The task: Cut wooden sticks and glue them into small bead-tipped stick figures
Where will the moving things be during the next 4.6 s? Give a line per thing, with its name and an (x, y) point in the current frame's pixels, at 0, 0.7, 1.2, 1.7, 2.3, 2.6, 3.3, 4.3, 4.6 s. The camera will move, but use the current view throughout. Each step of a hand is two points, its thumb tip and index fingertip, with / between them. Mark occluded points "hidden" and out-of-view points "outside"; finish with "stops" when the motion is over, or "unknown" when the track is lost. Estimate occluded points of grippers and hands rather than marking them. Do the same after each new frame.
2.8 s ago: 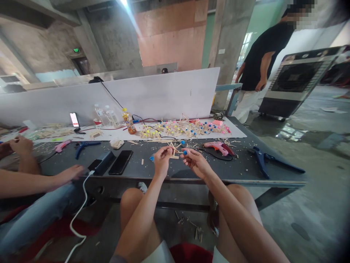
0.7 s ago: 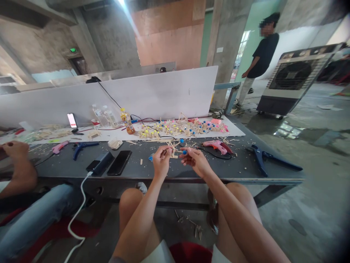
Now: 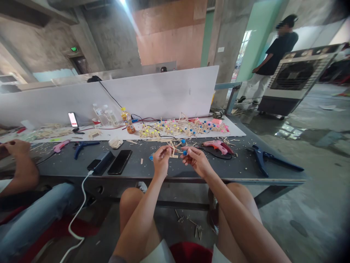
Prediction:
right hand: (188, 150)/(182, 149) (184, 156)/(183, 150) (183, 157)/(182, 150) (183, 155)/(181, 151) (186, 152)/(180, 152) (186, 151)/(180, 152) (182, 155)/(182, 147) (184, 151)/(182, 152) (185, 151)/(182, 151)

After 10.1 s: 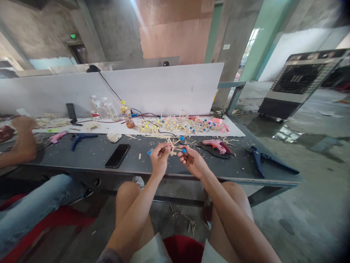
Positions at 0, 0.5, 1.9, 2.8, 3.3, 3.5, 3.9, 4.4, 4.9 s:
left hand: (170, 147)/(171, 146) (171, 149)/(172, 147) (170, 150)/(172, 148) (174, 155)/(176, 152) (173, 155)/(175, 151) (173, 155)/(175, 152) (173, 155)/(176, 152) (173, 155)/(175, 152) (169, 147)/(170, 147)
right hand: (186, 146)/(180, 148) (185, 149)/(182, 145) (181, 153)/(179, 148) (182, 152)/(179, 148) (180, 154)/(179, 148) (180, 154)/(178, 150) (183, 150)/(179, 150) stops

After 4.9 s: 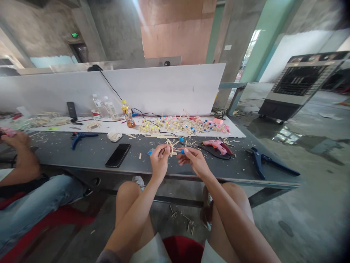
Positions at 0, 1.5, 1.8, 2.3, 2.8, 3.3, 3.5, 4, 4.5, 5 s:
wooden stick figure with blue bead head: (173, 147) (173, 147) (173, 148) (173, 147) (183, 156) (181, 158) (181, 160) (181, 160) hidden hidden
small blue bead: (182, 152) (181, 152) (182, 152) (186, 157) (189, 162) (185, 165) (185, 169) (185, 169) hidden hidden
small clear bag of blue beads: (151, 153) (151, 153) (151, 153) (151, 153) (151, 153) (151, 153) (151, 153) (157, 152) (168, 156) (167, 157)
left hand: (170, 147)/(171, 147) (169, 147)/(170, 147) (170, 149)/(171, 148) (171, 149)/(172, 148) (181, 152)/(181, 152) (176, 154)/(178, 155) (171, 153)/(173, 153) (159, 157)/(162, 147) (172, 159)/(175, 147) (172, 159)/(172, 144)
right hand: (184, 151)/(178, 150) (180, 154)/(179, 150) (179, 153)/(179, 150) (181, 152)/(181, 147) (197, 146)/(195, 147) (207, 147)/(205, 151) (211, 146)/(208, 151) (195, 150)/(192, 150) (174, 157)/(171, 155) (176, 158)/(167, 156)

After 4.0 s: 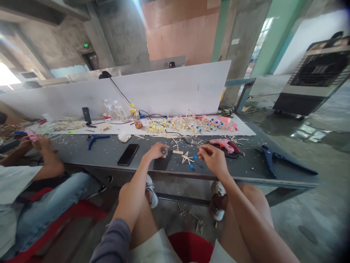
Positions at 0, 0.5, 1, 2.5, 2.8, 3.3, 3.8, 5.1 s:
small clear bag of blue beads: (164, 151) (173, 154) (173, 155) (179, 147) (179, 147) (177, 151) (176, 152) (180, 151)
left hand: (166, 156)/(169, 146) (177, 157)/(180, 146) (178, 158)/(177, 143) (182, 155)/(180, 157) (180, 155)/(180, 159) (182, 160)/(180, 167) (183, 163)/(181, 170) (175, 149)/(176, 149)
right hand: (199, 149)/(198, 149) (180, 155)/(177, 153) (181, 156)/(173, 155) (186, 154)/(179, 150) (185, 154)/(178, 156) (181, 158)/(179, 159) (181, 158)/(175, 157) (181, 151)/(177, 150)

